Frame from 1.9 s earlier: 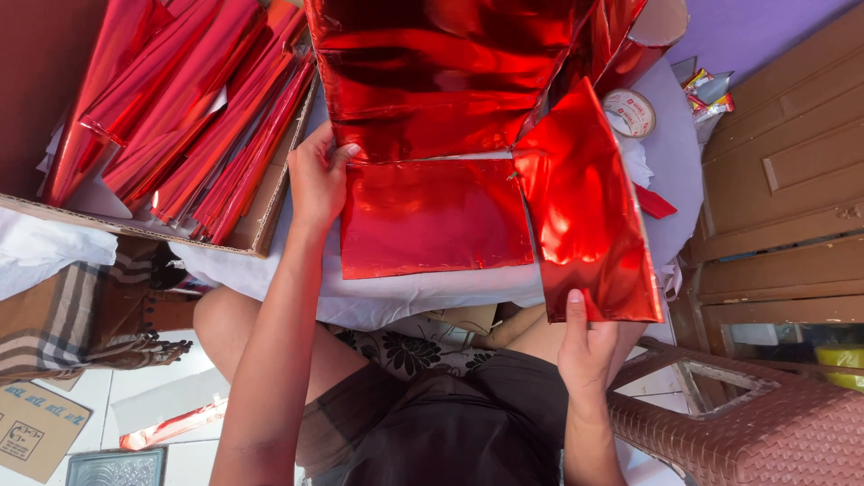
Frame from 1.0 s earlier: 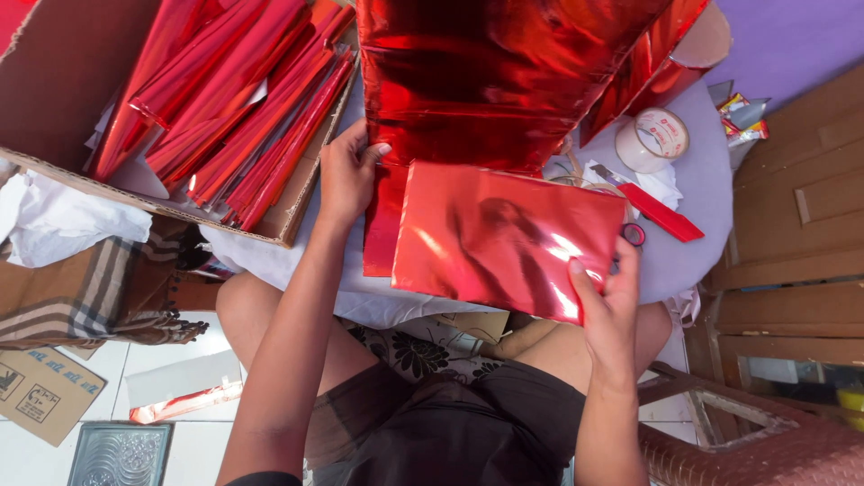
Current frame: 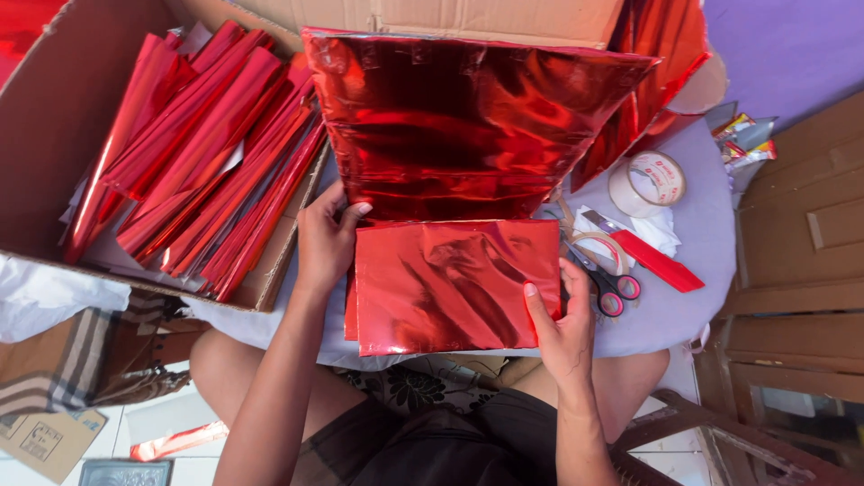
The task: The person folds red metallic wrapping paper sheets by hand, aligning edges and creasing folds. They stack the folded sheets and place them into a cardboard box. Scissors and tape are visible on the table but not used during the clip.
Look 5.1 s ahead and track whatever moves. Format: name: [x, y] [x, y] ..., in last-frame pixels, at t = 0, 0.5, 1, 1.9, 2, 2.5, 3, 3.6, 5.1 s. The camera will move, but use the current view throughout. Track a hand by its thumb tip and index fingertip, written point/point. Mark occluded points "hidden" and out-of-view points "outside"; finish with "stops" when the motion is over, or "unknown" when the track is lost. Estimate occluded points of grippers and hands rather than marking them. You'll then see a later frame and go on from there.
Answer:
large red foil-covered panel: [466, 121] [478, 114] [486, 202] [656, 58] [608, 45] [504, 50] [481, 54] stops
medium red foil-covered panel: [458, 286] [514, 268] [470, 281] [578, 174] [539, 151] [480, 136] [467, 134] stops
small red foil-covered panel: [351, 290] [351, 290] [351, 290] [351, 290] [351, 290] [351, 290] [351, 290] [351, 290] [437, 291]
left hand: [371, 203]/[371, 192] [364, 201]/[365, 192] [375, 294]/[367, 252] [419, 241]/[351, 164] [415, 207]/[348, 137] [392, 167]/[365, 136] [396, 175]/[362, 148] [384, 186]/[350, 142] [406, 262]/[414, 250]
right hand: [526, 287]/[557, 257] [601, 290]/[613, 263] [548, 271]/[572, 255] [623, 235]/[685, 206] [601, 193]/[664, 170] [539, 155]/[573, 131] [495, 187]/[547, 135] [450, 355]/[442, 289] [494, 269]/[491, 236]

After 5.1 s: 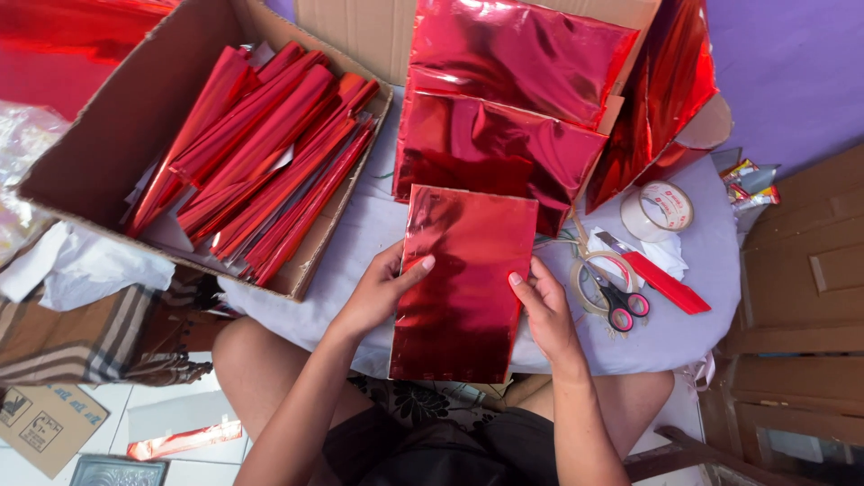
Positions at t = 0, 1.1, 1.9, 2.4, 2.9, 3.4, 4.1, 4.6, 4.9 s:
small red foil-covered panel: [462, 286] [463, 299] [452, 288] [458, 289] [457, 291] [461, 285] [459, 280] [387, 331] [407, 316]
plain creased cardboard sheet: hidden hidden hidden [625, 134] [625, 134] [661, 74] outside [567, 212] [498, 283]
left hand: [434, 259]/[441, 250] [437, 270]/[443, 269] [419, 254]/[426, 251] [421, 251]/[424, 231] [423, 251]/[426, 232] [437, 259]/[427, 216] [435, 258]/[422, 215] [333, 318]/[316, 280] [370, 307]/[348, 279]
right hand: [512, 275]/[510, 246] [525, 277]/[516, 258] [503, 285]/[514, 247] [519, 281]/[512, 250] [547, 261]/[551, 226] [628, 89]/[663, 35] [828, 8]/outside [668, 264]/[703, 254] [549, 305]/[572, 266]

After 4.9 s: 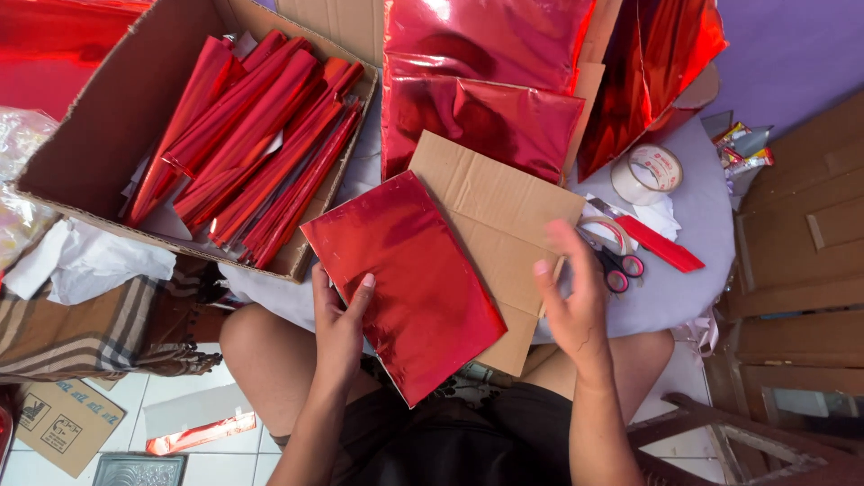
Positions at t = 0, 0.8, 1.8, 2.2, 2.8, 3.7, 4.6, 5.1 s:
small red foil-covered panel: [404, 283] [437, 322] [487, 226] [494, 218] [552, 157] [469, 222] [465, 226] [463, 228]
plain creased cardboard sheet: [493, 243] [493, 243] [493, 243] [493, 243] [455, 271] [459, 299] stops
left hand: [367, 276]/[344, 253] [407, 307]/[388, 277] [390, 212]/[387, 214] [407, 206]/[396, 212] [402, 216]/[384, 212] [393, 218]/[395, 212] [393, 218]/[391, 235] [394, 221]/[391, 238]
right hand: [541, 263]/[562, 223] [492, 304]/[487, 282] [564, 207]/[570, 178] [582, 178]/[584, 149] [647, 162]/[649, 144] [556, 188]/[560, 163] [550, 189]/[557, 165] [554, 183]/[553, 160]

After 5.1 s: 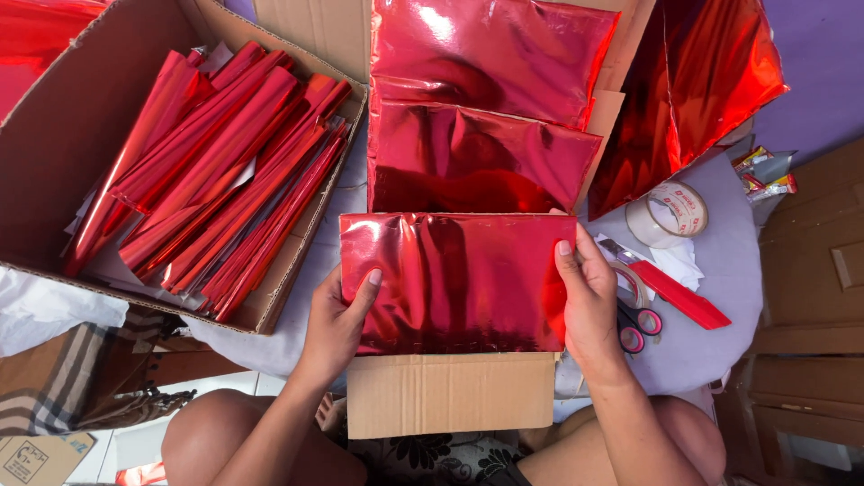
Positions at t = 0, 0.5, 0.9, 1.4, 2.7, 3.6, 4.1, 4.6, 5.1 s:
medium red foil-covered panel: [479, 162] [479, 162] [479, 162] [479, 162] [510, 169] [642, 142] [481, 253] [484, 241] [566, 147]
small red foil-covered panel: [456, 283] [451, 284] [451, 280] [592, 195] [461, 283] [394, 222] [348, 256] [349, 238] [427, 122]
plain creased cardboard sheet: [452, 371] [450, 372] [446, 371] [515, 287] [436, 372] [421, 360] [421, 360] [421, 360] [436, 337]
left hand: [378, 272]/[374, 292] [378, 272]/[371, 293] [375, 268]/[371, 290] [412, 325]/[424, 305] [399, 286]/[380, 238] [322, 250]/[295, 231] [353, 260]/[345, 233] [385, 285]/[359, 222] [390, 296]/[332, 234]
right hand: [563, 238]/[562, 208] [555, 235]/[555, 203] [562, 238]/[562, 208] [711, 223]/[737, 205] [579, 213]/[634, 180] [689, 234]/[717, 224] [577, 239]/[580, 222] [544, 257]/[581, 199] [598, 210]/[657, 179]

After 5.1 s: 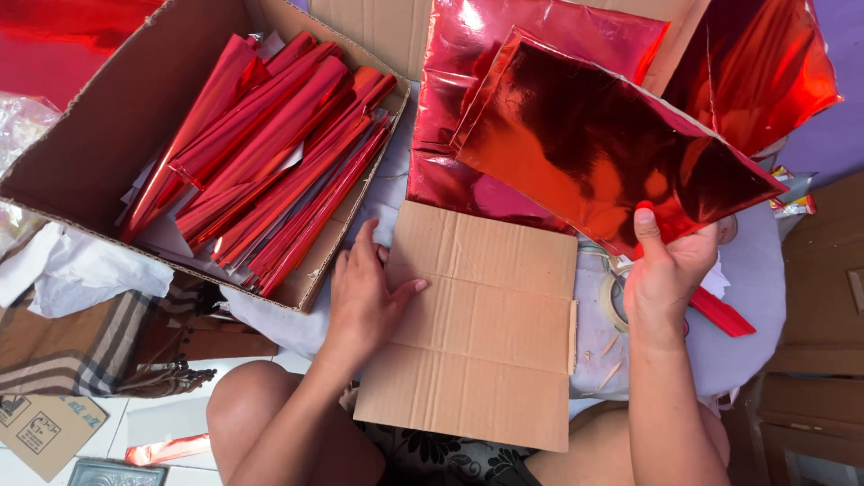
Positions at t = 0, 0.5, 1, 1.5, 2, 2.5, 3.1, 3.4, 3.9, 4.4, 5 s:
medium red foil-covered panel: [610, 146] [538, 183] [524, 184] [523, 180] [650, 191] stops
small red foil-covered panel: [475, 115] [500, 111] hidden hidden hidden hidden hidden hidden hidden hidden hidden
plain creased cardboard sheet: [470, 324] [467, 345] [466, 336] [466, 331] [513, 235] [666, 133] [490, 227] [500, 229] [513, 221] [503, 220] [494, 216]
large creased cardboard sheet: [696, 26] [696, 26] [696, 26] [696, 26] [696, 26] [696, 26] [696, 26] [696, 26] outside outside outside
left hand: [426, 282]/[373, 219] [418, 282]/[414, 265] [407, 276]/[404, 258] [411, 270]/[406, 251] [387, 234]/[366, 199] [398, 235]/[395, 214] [422, 231]/[410, 206] [431, 225]/[415, 200] [443, 211]/[432, 191] [433, 216]/[416, 215] [426, 217]/[403, 218]
right hand: [638, 208]/[700, 180] [594, 216]/[617, 187] [581, 222]/[600, 210] [607, 216]/[621, 190] [612, 251]/[626, 233] [720, 231]/[769, 208] [590, 212]/[634, 170] [643, 136]/[672, 90] [669, 58]/[687, 40] outside outside

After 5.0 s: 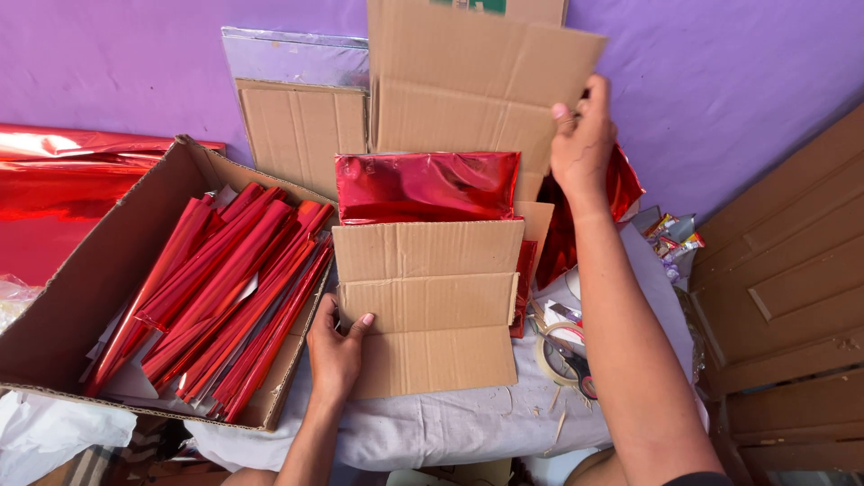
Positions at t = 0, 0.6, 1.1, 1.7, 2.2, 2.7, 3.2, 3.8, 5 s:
small red foil-covered panel: hidden hidden hidden hidden hidden hidden [392, 316] [392, 316] [485, 383]
plain creased cardboard sheet: [427, 306] [427, 311] [426, 302] [459, 408] [434, 333] [402, 330] [205, 242] stops
large creased cardboard sheet: [473, 94] [459, 148] stops
small cardboard piece with green print on one side: [535, 223] [525, 220] [594, 100] [427, 337] [529, 307] [570, 306] [509, 320] [467, 340] [369, 315]
left hand: [370, 318]/[349, 323] [375, 319]/[354, 287] [371, 312]/[340, 278] [358, 345]/[353, 335] [393, 368]/[363, 361] [319, 359]/[313, 346] [250, 323]/[160, 314] [416, 350]/[396, 327] [328, 338]/[332, 321]
right hand: [564, 112]/[578, 89] [523, 226]/[528, 205] [657, 145]/[671, 136] [524, 365]/[568, 301] [560, 334]/[567, 309] [602, 334]/[601, 322] [546, 328]/[552, 311] [511, 346]/[520, 321] [513, 354]/[522, 314]

